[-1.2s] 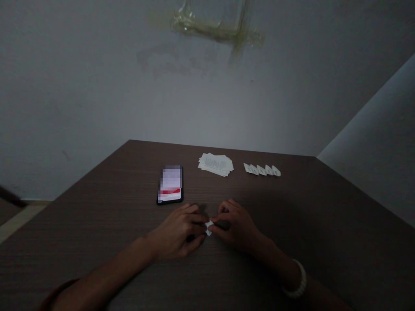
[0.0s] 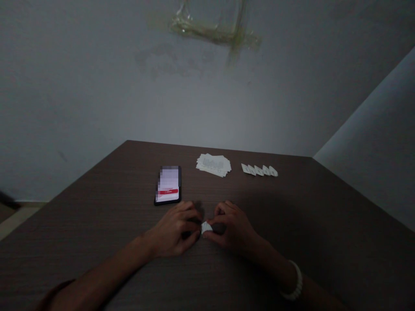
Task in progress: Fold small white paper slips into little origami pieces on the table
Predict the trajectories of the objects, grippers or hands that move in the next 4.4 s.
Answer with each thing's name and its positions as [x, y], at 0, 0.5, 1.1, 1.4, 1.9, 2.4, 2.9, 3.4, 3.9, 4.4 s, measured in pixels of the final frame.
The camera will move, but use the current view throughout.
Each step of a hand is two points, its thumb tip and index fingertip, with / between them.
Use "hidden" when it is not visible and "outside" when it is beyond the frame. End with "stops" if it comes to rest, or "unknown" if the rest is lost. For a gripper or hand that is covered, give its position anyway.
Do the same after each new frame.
small folded white paper slip: [206, 227] [206, 227] [207, 224] [206, 223] [206, 220] [206, 218] [208, 216] [208, 214] [208, 212] [208, 217]
left hand: [200, 233]/[202, 237] [198, 234]/[202, 236] [203, 225]/[204, 229] [203, 224]/[206, 229] [202, 221]/[206, 222] [202, 223]/[208, 226] [205, 221]/[207, 221] [204, 219]/[206, 218] [202, 218]/[204, 213] [201, 225]/[209, 216]
right hand: [206, 235]/[207, 226] [206, 236]/[208, 223] [208, 221]/[211, 224] [208, 219]/[210, 223] [211, 218]/[209, 222] [209, 220]/[208, 223] [216, 219]/[209, 223] [215, 221]/[210, 222] [220, 216]/[215, 213] [218, 220]/[209, 213]

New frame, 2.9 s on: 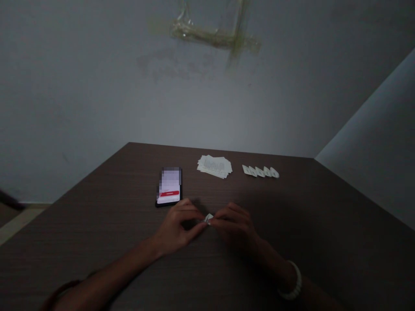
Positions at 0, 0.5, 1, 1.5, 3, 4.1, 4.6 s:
left hand: [206, 223]/[208, 223] [205, 221]/[207, 220] [203, 220]/[205, 215] [202, 227]/[210, 218] [207, 226]/[208, 226] [205, 225]/[204, 228] [205, 229]/[207, 230]
right hand: [217, 221]/[210, 226] [216, 223]/[211, 224] [221, 218]/[215, 215] [219, 223]/[210, 216] [211, 222]/[212, 224] [215, 222]/[217, 229] [212, 226]/[213, 223]

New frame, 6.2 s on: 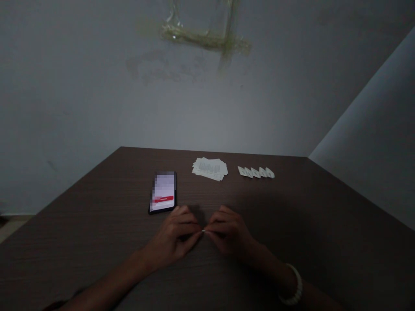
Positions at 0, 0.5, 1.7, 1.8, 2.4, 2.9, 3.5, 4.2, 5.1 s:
left hand: [202, 232]/[203, 239] [197, 228]/[200, 233] [200, 227]/[203, 232] [201, 228]/[203, 232] [197, 226]/[200, 230] [196, 224]/[199, 228] [198, 226]/[200, 230] [195, 232]/[196, 235] [190, 245]/[187, 246]
right hand: [207, 232]/[206, 237] [212, 226]/[210, 229] [208, 226]/[207, 227] [209, 225]/[207, 228] [212, 224]/[211, 228] [211, 223]/[212, 227] [209, 226]/[210, 225] [216, 232]/[213, 230] [219, 235]/[219, 237]

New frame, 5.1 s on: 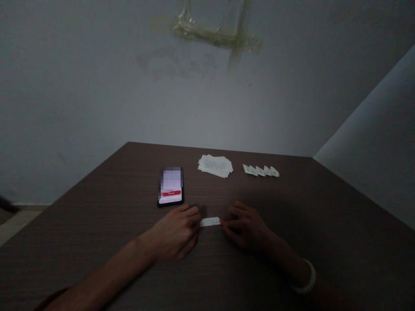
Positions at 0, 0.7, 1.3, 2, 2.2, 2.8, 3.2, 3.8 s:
left hand: [199, 237]/[195, 237] [203, 226]/[198, 230] [204, 225]/[206, 224] [205, 226]/[206, 226] [206, 224]/[207, 229] [207, 224]/[208, 229] [207, 225]/[209, 229] [204, 220]/[207, 222]
right hand: [225, 228]/[225, 231] [216, 221]/[216, 217] [213, 229]/[213, 226] [215, 230]/[214, 224] [215, 227]/[215, 226] [214, 224]/[213, 227] [214, 224]/[213, 226] [218, 219]/[218, 220]

